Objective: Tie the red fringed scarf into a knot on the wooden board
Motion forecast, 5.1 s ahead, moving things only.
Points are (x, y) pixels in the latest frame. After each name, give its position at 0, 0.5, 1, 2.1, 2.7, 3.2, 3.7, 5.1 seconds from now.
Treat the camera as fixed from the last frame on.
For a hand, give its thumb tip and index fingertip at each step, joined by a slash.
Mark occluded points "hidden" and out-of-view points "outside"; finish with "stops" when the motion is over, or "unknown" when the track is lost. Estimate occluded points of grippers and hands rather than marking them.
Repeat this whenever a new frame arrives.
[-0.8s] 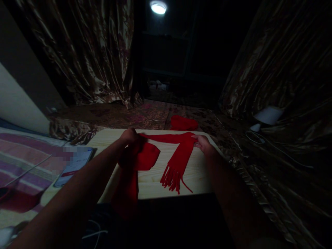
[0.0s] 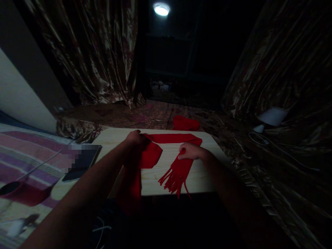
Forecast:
red fringed scarf: (162, 141) (154, 148) (153, 148) (154, 157) (176, 157) (171, 153) (174, 148) (174, 155)
left hand: (146, 137)/(141, 133) (128, 133)/(119, 135) (131, 133)/(125, 134) (140, 136)/(142, 137) (140, 137)/(139, 138) unknown
right hand: (178, 159)/(177, 152) (162, 160)/(161, 154) (155, 158)/(158, 160) (156, 150)/(156, 149) (217, 137)/(217, 137) (165, 165)/(166, 160) (206, 136)/(205, 137) (184, 159)/(183, 159)

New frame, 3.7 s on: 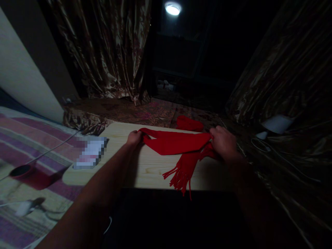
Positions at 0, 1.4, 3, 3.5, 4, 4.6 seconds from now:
red fringed scarf: (179, 146) (178, 153) (181, 152) (184, 148) (186, 145) (184, 153)
right hand: (212, 137)/(210, 138) (188, 158)/(187, 158) (193, 159)/(187, 156) (196, 153)/(193, 153) (202, 146)/(203, 143) (201, 157)/(199, 155)

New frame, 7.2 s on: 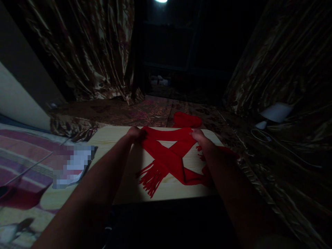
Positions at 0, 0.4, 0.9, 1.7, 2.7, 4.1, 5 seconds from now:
left hand: (147, 132)/(144, 134) (152, 134)/(149, 129) (163, 152)/(164, 143) (164, 152)/(164, 142) (160, 163)/(165, 147) (155, 148)/(158, 144) (157, 149)/(158, 144)

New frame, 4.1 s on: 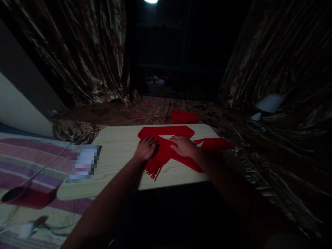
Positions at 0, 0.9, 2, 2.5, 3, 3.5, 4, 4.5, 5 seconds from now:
red fringed scarf: (167, 147) (175, 149) (175, 154) (174, 153) (175, 152) (174, 151) (172, 150) (171, 148) (177, 146)
left hand: (155, 144)/(158, 140) (157, 144)/(158, 140) (156, 143)/(150, 140) (156, 144)/(151, 137) (157, 144)/(151, 136) (154, 141)/(150, 133) (158, 147)/(161, 139) (159, 148)/(160, 140) (174, 161)/(176, 150)
right hand: (171, 146)/(169, 140) (176, 166)/(173, 165) (182, 139)/(182, 135) (182, 141)/(179, 127) (181, 139)/(181, 127) (182, 138)/(182, 126) (179, 142)/(174, 138) (180, 141)/(176, 137) (183, 164)/(183, 159)

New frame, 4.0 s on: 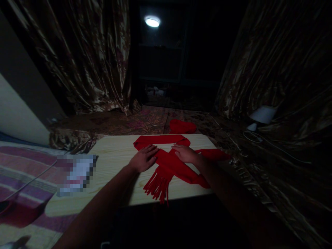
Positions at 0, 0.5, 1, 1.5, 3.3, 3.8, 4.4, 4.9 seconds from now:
red fringed scarf: (169, 160) (169, 159) (173, 157) (175, 157) (168, 155) (167, 151) (170, 153) (175, 152)
left hand: (155, 158)/(158, 149) (156, 159)/(157, 151) (171, 173)/(172, 161) (172, 172)/(173, 168) (160, 162)/(163, 159) (151, 159)/(161, 157) (179, 159)/(177, 158) (166, 150)/(173, 151)
right hand: (176, 153)/(172, 148) (177, 152)/(173, 148) (180, 177)/(180, 171) (188, 177)/(181, 174) (172, 160)/(165, 150) (167, 155)/(167, 155) (174, 154)/(171, 151) (172, 147)/(174, 146)

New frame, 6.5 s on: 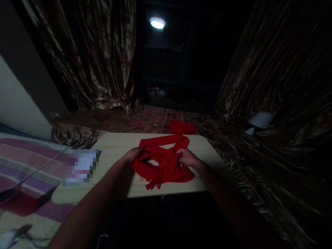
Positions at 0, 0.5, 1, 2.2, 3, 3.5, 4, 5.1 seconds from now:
red fringed scarf: (164, 161) (158, 160) (154, 161) (155, 165) (154, 169) (156, 167) stops
left hand: (148, 151)/(150, 149) (139, 157)/(140, 151) (137, 155)/(139, 156) (139, 162)/(136, 165) (135, 169)/(134, 171) (146, 152)/(142, 151) (141, 150)/(137, 148) (123, 177)/(120, 177)
right hand: (179, 162)/(176, 157) (170, 164)/(169, 159) (171, 161)/(171, 153) (175, 160)/(174, 152) (169, 166)/(167, 154) (166, 165)/(167, 155) (163, 159)/(167, 155) (160, 162)/(164, 151)

